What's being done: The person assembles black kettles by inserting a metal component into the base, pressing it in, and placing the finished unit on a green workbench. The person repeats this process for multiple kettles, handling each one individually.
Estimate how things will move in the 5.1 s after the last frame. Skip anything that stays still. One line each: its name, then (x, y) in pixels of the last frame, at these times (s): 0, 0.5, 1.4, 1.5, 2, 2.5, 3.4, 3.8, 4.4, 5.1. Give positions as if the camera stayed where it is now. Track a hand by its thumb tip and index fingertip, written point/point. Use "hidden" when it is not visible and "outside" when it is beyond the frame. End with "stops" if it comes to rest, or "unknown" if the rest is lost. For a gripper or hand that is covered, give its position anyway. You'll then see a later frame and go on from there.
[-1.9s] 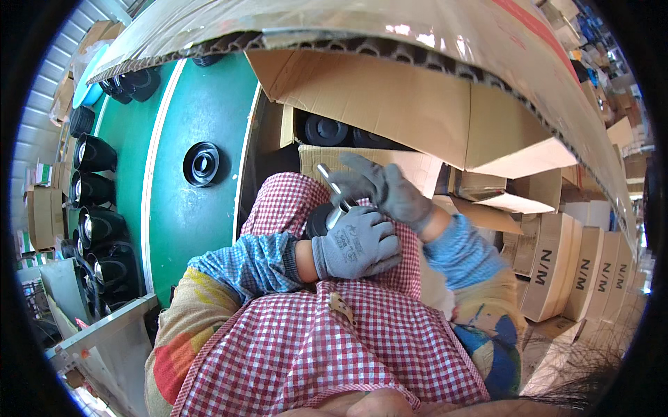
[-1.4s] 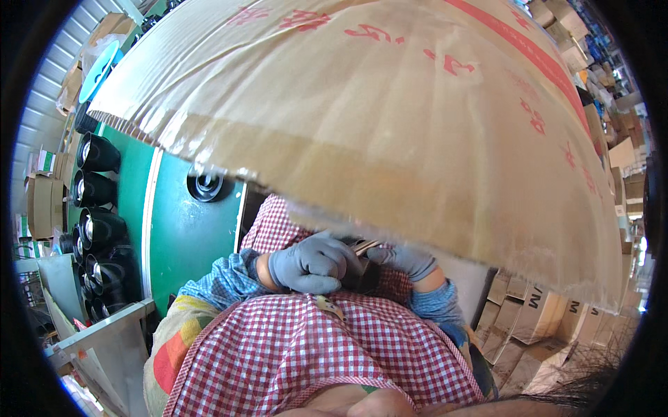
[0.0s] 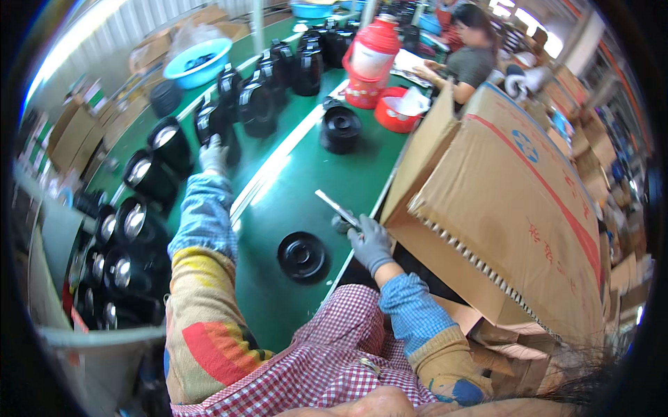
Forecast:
black kettle: (215, 123) (229, 122) stops
large empty cardboard box: (496, 208) (504, 215) (550, 298) (553, 348) (596, 356) (578, 321) stops
stack of black round bases: hidden hidden hidden hidden hidden (485, 294) (455, 298) (452, 306) (457, 303) (342, 193)
left hand: (216, 135)/(210, 140) (346, 201)/(342, 164) (619, 213)/(623, 191) unknown
right hand: (353, 232)/(364, 220) (511, 319)/(525, 310) outside/(530, 414) outside unknown

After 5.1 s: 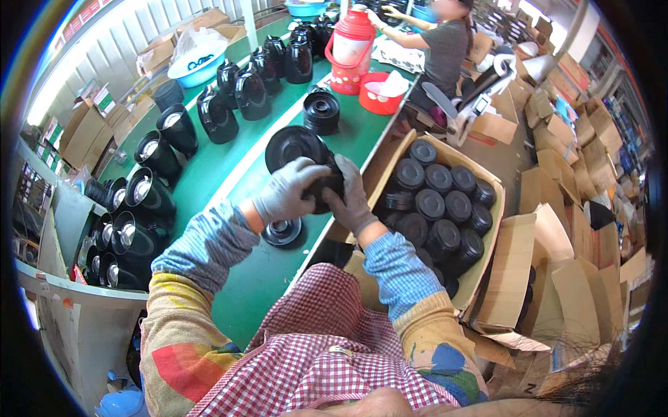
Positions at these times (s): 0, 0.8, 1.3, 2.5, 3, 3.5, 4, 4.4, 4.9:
stack of black round bases: (305, 167) (267, 174) (266, 181) stops
black kettle: (177, 129) (177, 129) (179, 125) (382, 357) (367, 351) (371, 346) (376, 351) (376, 351) (371, 363)
black round base: (282, 229) (282, 229) (282, 229) (282, 229) (282, 229) (282, 222) (420, 313) (417, 328) (390, 355)
left hand: (313, 198)/(329, 171) (270, 188)/(276, 173) (181, 133)/(174, 119) (349, 335)/(367, 336) (347, 307)/(368, 308) (275, 246)/(275, 237) (381, 333)/(392, 330) (372, 307)/(390, 285) (385, 328)/(391, 336)
right hand: (323, 193)/(340, 158) (340, 214)/(336, 202) (456, 316)/(458, 310) (384, 381)/(418, 327) (388, 364)/(402, 347) (384, 340)/(392, 320) (449, 328)/(447, 291) (425, 350)/(436, 321) (400, 362)/(399, 345)

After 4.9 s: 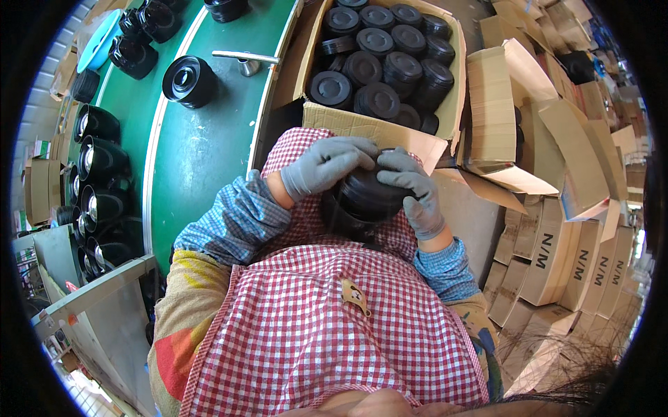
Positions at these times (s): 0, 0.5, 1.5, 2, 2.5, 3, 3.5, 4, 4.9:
metal T-handle tool: (247, 60) (247, 60) (247, 60) (247, 60) (247, 60) (247, 60) (247, 60) (247, 60) (263, 54)
black kettle: (357, 208) (356, 208) (364, 211) (371, 201) (349, 204) (346, 202) (352, 197) (354, 192) (359, 188)
black round base: (371, 186) (365, 191) (373, 186) (372, 182) (357, 183) (350, 184) (354, 184) (355, 181) (361, 188)
left hand: (354, 156)/(369, 169) (356, 170)/(366, 174) (360, 196)/(369, 176) (364, 211)/(376, 191) (368, 147)/(370, 138) (385, 147)/(382, 141) (378, 150)/(380, 139) (391, 159)/(396, 149) (255, 56)/(253, 51)
right hand: (390, 196)/(381, 175) (381, 198)/(378, 192) (388, 177)/(373, 154) (378, 159)/(373, 131) (338, 236)/(332, 166) (344, 229)/(317, 180) (357, 228)/(333, 176) (344, 228)/(321, 187) (383, 115)/(385, 77)

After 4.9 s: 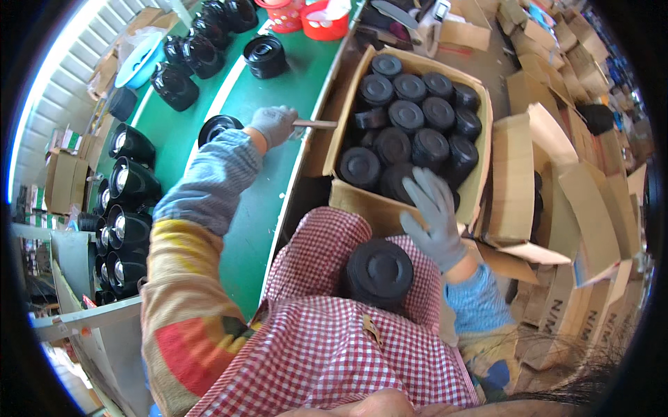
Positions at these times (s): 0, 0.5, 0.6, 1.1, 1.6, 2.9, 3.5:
metal T-handle tool: (299, 125) (384, 264) (385, 265) (389, 275) (381, 266) (377, 150) (361, 158)
black kettle: (377, 281) (377, 281) (377, 281) (377, 281) (377, 281) (377, 281) (366, 254)
black round base: (380, 268) (380, 268) (380, 268) (373, 285) (367, 270) (373, 260) (372, 232)
left hand: (291, 127)/(290, 120) (366, 263)/(372, 242) (367, 265)/(374, 244) (372, 267)/(388, 253) (403, 226)/(414, 217) (307, 238)/(318, 226) (370, 303)/(373, 299)
right hand: (404, 215)/(410, 180) (404, 267)/(399, 241) (404, 270)/(402, 244) (406, 295)/(409, 268) (369, 293)/(363, 230) (397, 163)/(400, 164) (413, 187)/(414, 174)

